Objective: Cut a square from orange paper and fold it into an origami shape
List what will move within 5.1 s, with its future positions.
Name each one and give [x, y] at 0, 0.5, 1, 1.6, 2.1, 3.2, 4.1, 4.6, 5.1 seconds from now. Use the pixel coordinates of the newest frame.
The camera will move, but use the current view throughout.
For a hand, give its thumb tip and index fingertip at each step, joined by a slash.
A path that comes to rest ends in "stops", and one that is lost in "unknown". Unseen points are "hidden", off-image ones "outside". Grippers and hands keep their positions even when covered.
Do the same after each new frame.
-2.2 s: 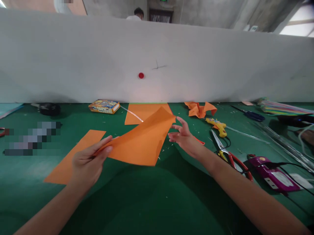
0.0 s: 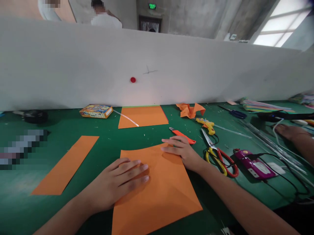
orange square paper sheet: [153, 186] [147, 170] [146, 170] [144, 154] stops
left hand: [128, 181]/[149, 178] [124, 170]/[141, 165] [127, 186]/[142, 172] [127, 157]/[124, 160] [136, 174]/[145, 164] [132, 171]/[144, 161] unknown
right hand: [168, 154]/[161, 149] [169, 158]/[156, 152] [167, 168]/[157, 167] [165, 152]/[160, 144] [165, 153]/[158, 151] [159, 164]/[155, 150] stops

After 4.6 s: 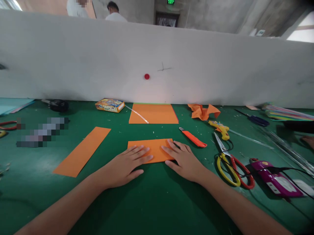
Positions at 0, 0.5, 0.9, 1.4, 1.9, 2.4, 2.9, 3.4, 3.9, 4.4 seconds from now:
left hand: [142, 169]/[153, 157] [140, 166]/[153, 156] [141, 166]/[154, 156] [143, 170]/[153, 156] [143, 172]/[153, 155] [143, 175]/[153, 157] stops

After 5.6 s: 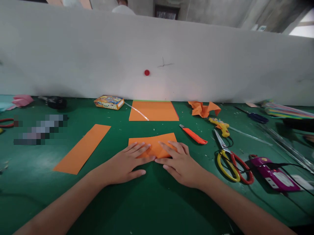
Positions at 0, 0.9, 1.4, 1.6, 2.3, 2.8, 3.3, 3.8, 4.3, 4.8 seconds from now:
right hand: [166, 165]/[155, 160] [171, 158]/[171, 164] [176, 155]/[177, 162] [178, 154]/[179, 162] [173, 159]/[173, 161] [165, 167]/[156, 157] [166, 166]/[157, 157] [167, 166]/[157, 157] [168, 167]/[158, 157] [168, 164]/[161, 149]

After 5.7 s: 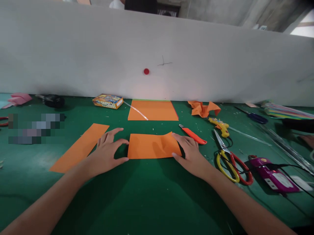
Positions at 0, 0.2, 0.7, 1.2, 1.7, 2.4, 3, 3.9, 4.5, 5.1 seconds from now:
orange square paper sheet: [153, 146] [154, 147] [158, 151] [158, 144] [157, 163] [160, 152] [150, 153] [151, 149] [155, 151] [155, 151]
left hand: [127, 157]/[127, 146] [127, 156]/[127, 150] [128, 155]/[130, 150] [131, 151]/[130, 148] [126, 149]/[128, 155] [141, 169]/[147, 158] [128, 153]/[132, 153] [130, 166]/[141, 154] [130, 159]/[140, 160] [125, 155]/[121, 163]
right hand: [174, 153]/[172, 135] [176, 152]/[175, 131] [180, 147]/[177, 132] [185, 153]/[184, 147] [187, 205]/[159, 162] [180, 178]/[165, 143] [188, 156]/[170, 145] [179, 152]/[172, 152] [181, 150]/[177, 149] [175, 151]/[174, 152]

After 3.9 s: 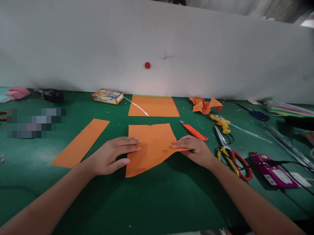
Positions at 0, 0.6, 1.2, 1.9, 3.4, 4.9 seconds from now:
orange square paper sheet: [151, 145] [156, 147] [155, 147] [160, 151] [162, 147] [162, 146]
left hand: [130, 161]/[142, 150] [131, 154]/[141, 156] [125, 150]/[122, 158] [143, 170]/[154, 161] [138, 156]/[149, 151] [142, 160]/[154, 150]
right hand: [180, 148]/[172, 148] [181, 146]/[178, 145] [176, 147]/[174, 147] [179, 151]/[173, 137] stops

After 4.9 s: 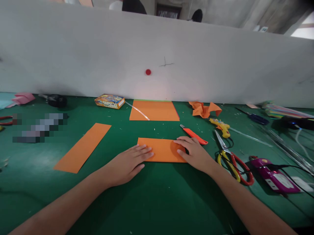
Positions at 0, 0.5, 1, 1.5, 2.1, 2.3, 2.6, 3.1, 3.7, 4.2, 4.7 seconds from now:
left hand: [143, 164]/[155, 154] [144, 165]/[156, 156] [144, 165]/[156, 156] [144, 171]/[154, 155] [145, 179]/[148, 152] [144, 180]/[145, 153] [144, 183]/[143, 154] [143, 186]/[144, 154] [143, 184]/[143, 156] [143, 182]/[145, 152] [143, 181]/[145, 152]
right hand: [180, 150]/[173, 142] [179, 150]/[173, 141] [180, 149]/[173, 141] [180, 149]/[173, 141] [180, 149]/[174, 141] [180, 149]/[173, 141] [179, 149]/[173, 141] [178, 155]/[168, 149] [144, 190]/[137, 169] [194, 183]/[182, 164] [190, 165]/[184, 163]

